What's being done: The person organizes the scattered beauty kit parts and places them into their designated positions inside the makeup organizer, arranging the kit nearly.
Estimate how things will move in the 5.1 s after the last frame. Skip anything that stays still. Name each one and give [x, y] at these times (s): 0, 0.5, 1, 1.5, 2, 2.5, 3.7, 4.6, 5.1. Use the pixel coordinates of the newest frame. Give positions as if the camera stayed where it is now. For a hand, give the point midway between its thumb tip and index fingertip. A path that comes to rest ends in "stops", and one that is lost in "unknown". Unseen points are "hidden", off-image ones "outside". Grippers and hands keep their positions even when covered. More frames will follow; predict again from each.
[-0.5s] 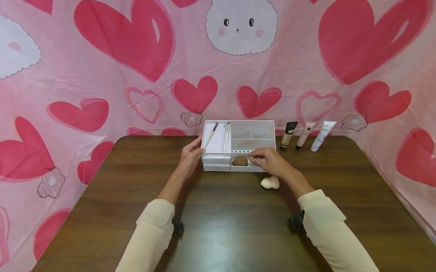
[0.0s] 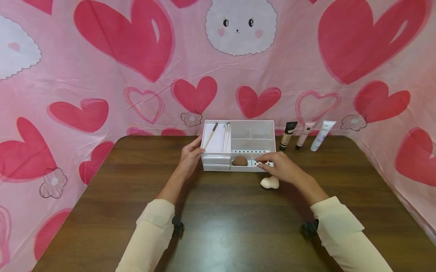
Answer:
cream gourd-shaped makeup sponge: [270, 183] [270, 183] [269, 183] [270, 182] [270, 181] [269, 179] [263, 162] stops
right hand: [258, 164] [262, 177] [269, 185] [272, 186] [272, 186] [271, 182] [263, 164] stops

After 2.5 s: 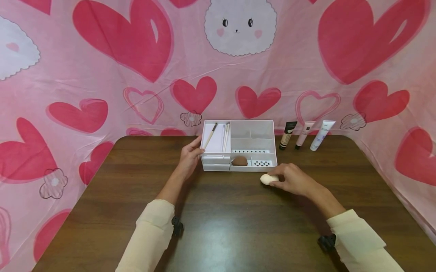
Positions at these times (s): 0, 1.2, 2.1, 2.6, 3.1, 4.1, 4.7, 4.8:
cream gourd-shaped makeup sponge: [269, 179] [263, 162] [260, 159] stops
right hand: [271, 182] [263, 164] [262, 161] stops

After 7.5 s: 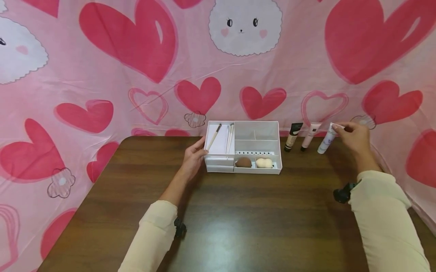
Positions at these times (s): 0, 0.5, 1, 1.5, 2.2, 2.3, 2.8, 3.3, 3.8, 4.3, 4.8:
white cosmetic tube: [328, 138] [328, 138] [329, 138] [326, 132] [281, 115] [273, 116] [251, 119] [243, 130] stops
right hand: [336, 125] [336, 123] [340, 122] [336, 111] [288, 96] [279, 96] [254, 104] [243, 118] [240, 121] [246, 120] [251, 119]

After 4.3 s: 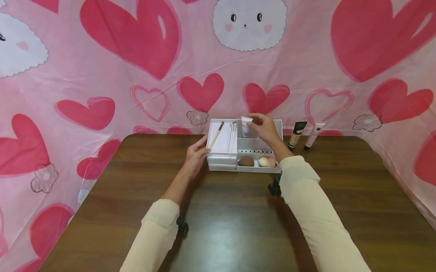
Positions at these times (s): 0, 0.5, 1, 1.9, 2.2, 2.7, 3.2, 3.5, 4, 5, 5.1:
pink cosmetic tube with black cap: [314, 135] [314, 135] [314, 135] [314, 135] [312, 136] [313, 136] [316, 133] [316, 128] [295, 122] [264, 128] [264, 129]
right hand: [249, 118] [254, 117] [271, 118] [323, 120] [321, 121] [320, 123] [324, 117] [326, 110] [302, 103] [266, 116] [265, 118]

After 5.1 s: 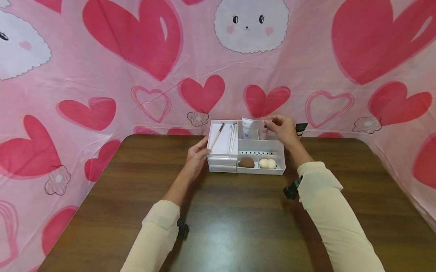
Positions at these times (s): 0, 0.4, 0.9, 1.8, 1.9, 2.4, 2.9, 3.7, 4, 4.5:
beige and black foundation tube: [300, 129] [300, 129] [300, 129] [300, 129] [300, 129] [300, 129] [302, 137] [308, 122] [303, 115] [284, 122]
right hand: [266, 119] [266, 122] [266, 122] [281, 115] [287, 114] [305, 116] [299, 125] [307, 111] [304, 104] [285, 110]

